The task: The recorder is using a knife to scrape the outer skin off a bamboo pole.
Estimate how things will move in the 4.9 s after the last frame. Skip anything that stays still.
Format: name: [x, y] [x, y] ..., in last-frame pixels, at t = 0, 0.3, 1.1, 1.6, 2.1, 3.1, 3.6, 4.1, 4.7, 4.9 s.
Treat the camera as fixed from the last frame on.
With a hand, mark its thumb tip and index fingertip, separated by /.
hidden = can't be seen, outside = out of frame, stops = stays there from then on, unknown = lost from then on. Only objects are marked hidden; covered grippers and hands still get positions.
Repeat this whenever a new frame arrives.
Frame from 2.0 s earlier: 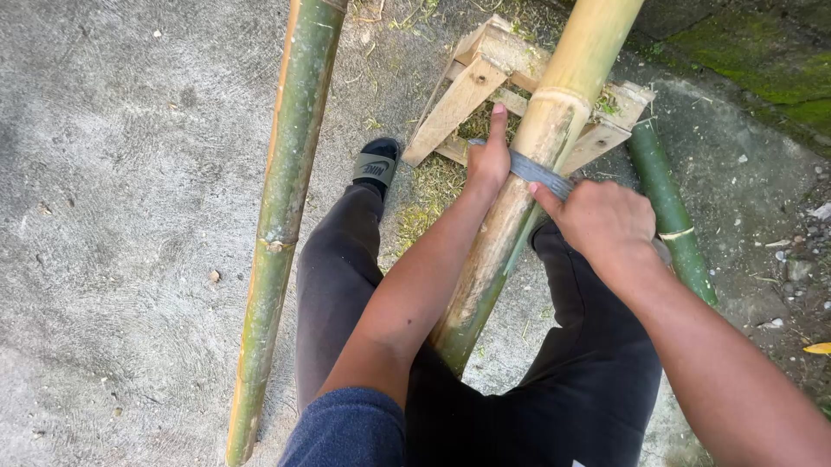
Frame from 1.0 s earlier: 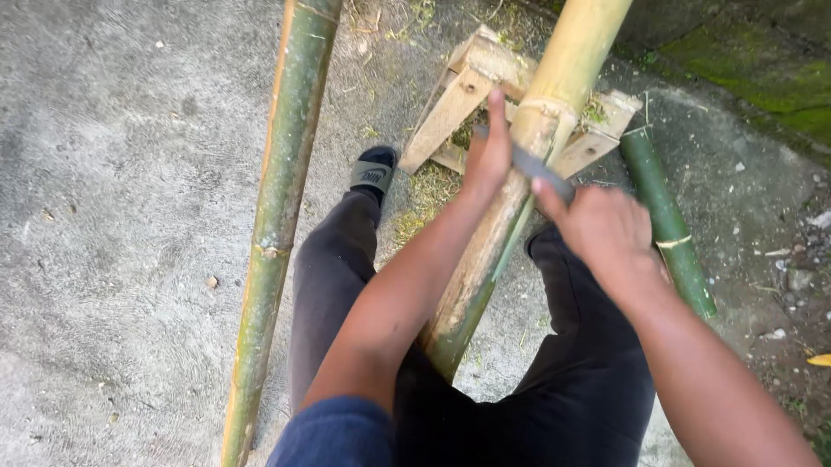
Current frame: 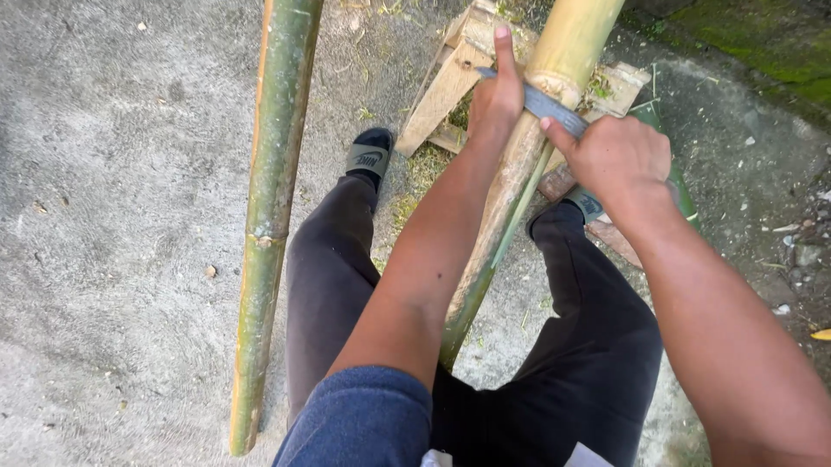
steel knife: [553, 110] [527, 200] [548, 124] [539, 179] [552, 101] [551, 105] [547, 148] [536, 175] [553, 101] [542, 118]
left hand: [500, 37]/[521, 90] [485, 128]/[502, 157] [503, 48]/[523, 114] [505, 103]/[496, 157] [511, 20]/[516, 87] [515, 27]/[520, 101] [518, 72]/[514, 134] [501, 97]/[503, 161] [520, 15]/[518, 91] [507, 36]/[516, 75]
right hand: [541, 130]/[594, 157] [525, 219]/[574, 241] [541, 142]/[592, 174] [534, 197]/[582, 221] [541, 116]/[590, 154] [544, 120]/[592, 157] [540, 164]/[584, 189] [531, 192]/[573, 218] [543, 116]/[588, 149] [536, 133]/[580, 161]

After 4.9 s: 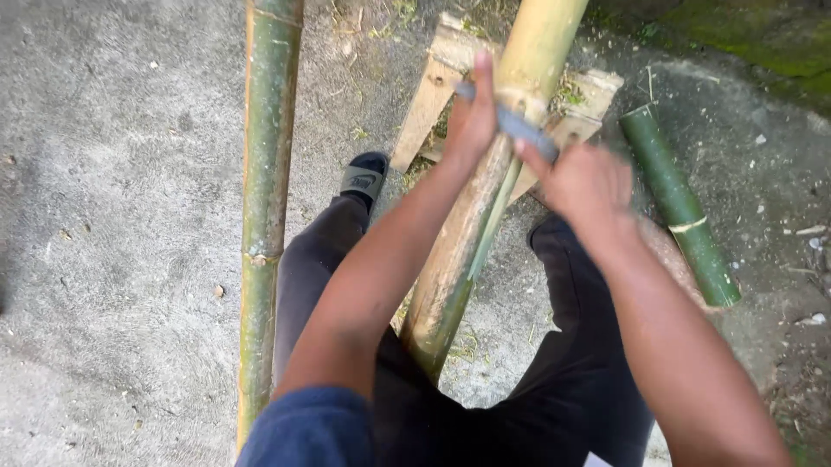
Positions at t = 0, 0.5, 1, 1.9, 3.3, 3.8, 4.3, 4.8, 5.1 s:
steel knife: [525, 132] [514, 197] [537, 111] [530, 129] [536, 126] [529, 139] [530, 148] [536, 144] [525, 174]
left hand: [481, 55]/[501, 89] [456, 114]/[486, 163] [478, 38]/[495, 96] [463, 50]/[505, 103] [481, 51]/[509, 117] [474, 64]/[508, 124] [472, 78]/[499, 138] [479, 63]/[509, 127] [473, 105]/[502, 164]
right hand: [517, 148]/[567, 173] [506, 214]/[557, 237] [525, 137]/[583, 162] [517, 152]/[577, 178] [523, 145]/[578, 171] [521, 156]/[572, 187] [519, 167]/[577, 189] [525, 159]/[583, 183] [516, 189]/[572, 213]

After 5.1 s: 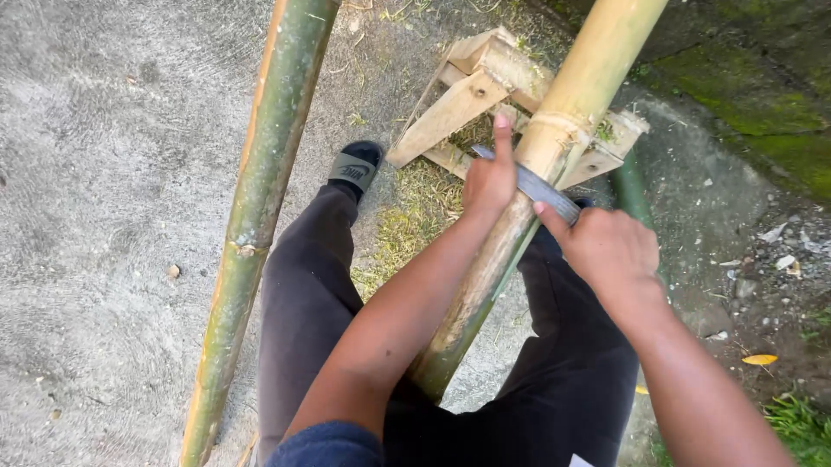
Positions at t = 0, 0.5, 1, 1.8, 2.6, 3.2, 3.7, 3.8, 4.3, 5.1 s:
steel knife: [543, 193] [599, 135] [653, 162] [620, 165] [525, 209] [530, 203] [535, 179] [523, 198] [530, 185] [523, 162]
partly scraped pale bamboo pole: [539, 174] [546, 179] [539, 155] [537, 162] [525, 160] stops
left hand: [504, 116]/[514, 177] [554, 85]/[511, 108] [582, 248]/[568, 215] [519, 144]/[508, 128] [506, 132]/[507, 155] [507, 119]/[509, 153] [507, 103]/[493, 149] [498, 114]/[493, 148] [503, 95]/[499, 150] [555, 157]/[496, 149]
right hand: [538, 209]/[584, 238] [597, 164]/[586, 209] [600, 177]/[591, 196] [597, 181]/[591, 187] [522, 225]/[561, 257] [525, 219]/[562, 254] [529, 195]/[566, 231] [522, 211]/[556, 243] [523, 198]/[558, 230] [528, 185]/[542, 218]

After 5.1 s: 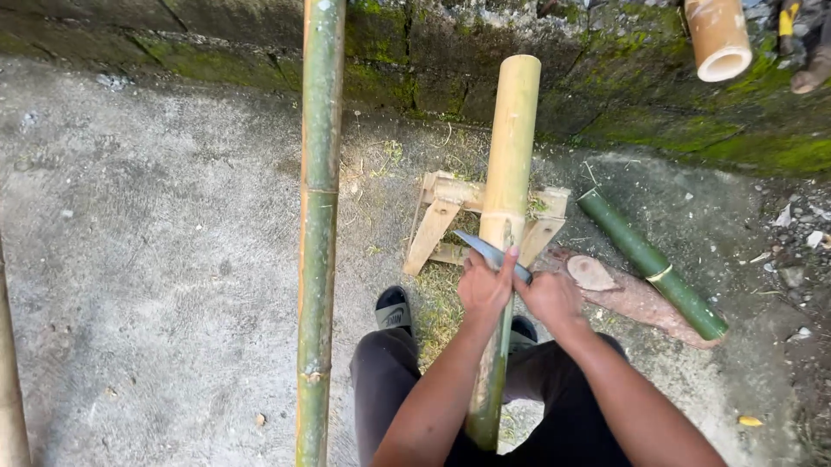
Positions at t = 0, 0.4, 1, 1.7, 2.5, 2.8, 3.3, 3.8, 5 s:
steel knife: [499, 258] [492, 267] [553, 278] [572, 296] [521, 286] [510, 279] [511, 266] [511, 236] [514, 267]
partly scraped pale bamboo pole: [500, 241] [500, 241] [517, 235] [518, 238] [507, 238] stops
left hand: [516, 250]/[475, 254] [501, 272]/[469, 260] [513, 301]/[502, 289] [523, 319]/[477, 302] [492, 263]/[491, 263] [465, 233]/[482, 249] [470, 224]/[485, 244] [463, 194]/[477, 224] [482, 220]/[503, 247]
right hand: [509, 274]/[535, 295] [502, 283]/[525, 302] [534, 308]/[540, 311] [555, 318]/[559, 338] [515, 300]/[556, 307] [504, 292]/[547, 302] [501, 279]/[547, 291] [499, 249]/[545, 260] [506, 276]/[543, 296]

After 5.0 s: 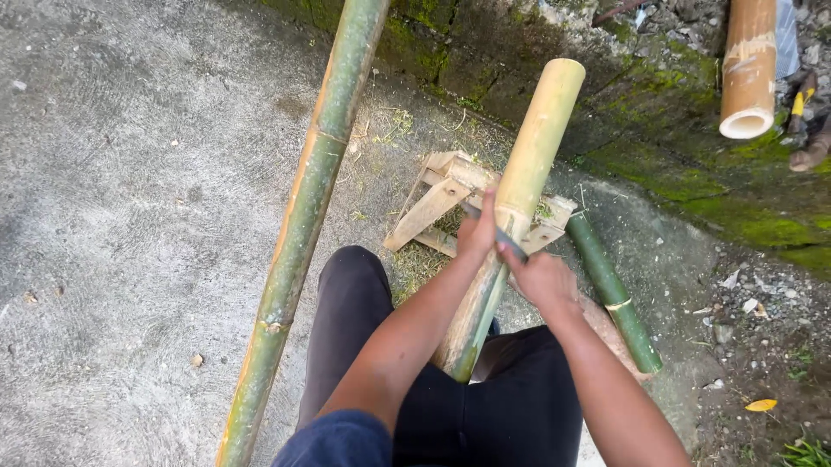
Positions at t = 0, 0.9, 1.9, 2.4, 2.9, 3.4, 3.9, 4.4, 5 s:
steel knife: [508, 243] [511, 223] [509, 251] [510, 239] [509, 211] [505, 230] [508, 236] [508, 252] [509, 231]
left hand: [488, 189]/[499, 222] [494, 161]/[500, 205] [484, 191]/[456, 209] [476, 178]/[479, 224] [480, 143]/[483, 187] [481, 167]/[477, 198] [482, 180]/[482, 224] [495, 187]/[461, 196] [486, 169]/[480, 212]
right hand: [501, 248]/[529, 275] [505, 224]/[518, 256] [503, 263]/[534, 288] [503, 248]/[536, 275] [500, 216]/[526, 249] [500, 239]/[523, 271] [503, 246]/[534, 272] [503, 254]/[523, 285] [503, 236]/[526, 269]

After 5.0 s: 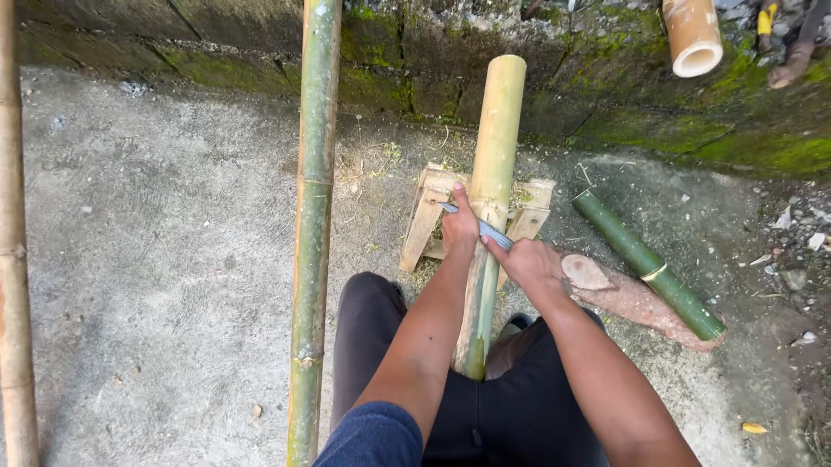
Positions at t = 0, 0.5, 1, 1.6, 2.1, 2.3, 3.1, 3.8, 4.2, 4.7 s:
steel knife: [493, 235] [491, 250] [497, 237] [500, 250] [494, 237] [501, 242] [495, 263] [495, 259] [496, 226] [495, 265]
left hand: [457, 184]/[467, 225] [464, 195]/[444, 217] [462, 182]/[457, 220] [466, 195]/[446, 222] [470, 175]/[463, 207] [470, 190]/[445, 221] [466, 214]/[439, 241] [469, 210]/[437, 234] [470, 171]/[444, 204] [471, 211]/[439, 230]
right hand: [484, 241]/[518, 267] [487, 251]/[512, 285] [489, 241]/[522, 270] [494, 256]/[526, 280] [491, 236]/[510, 275] [494, 251]/[528, 274] [492, 272]/[524, 294] [490, 268]/[524, 287] [489, 232]/[519, 258] [488, 274]/[520, 298]

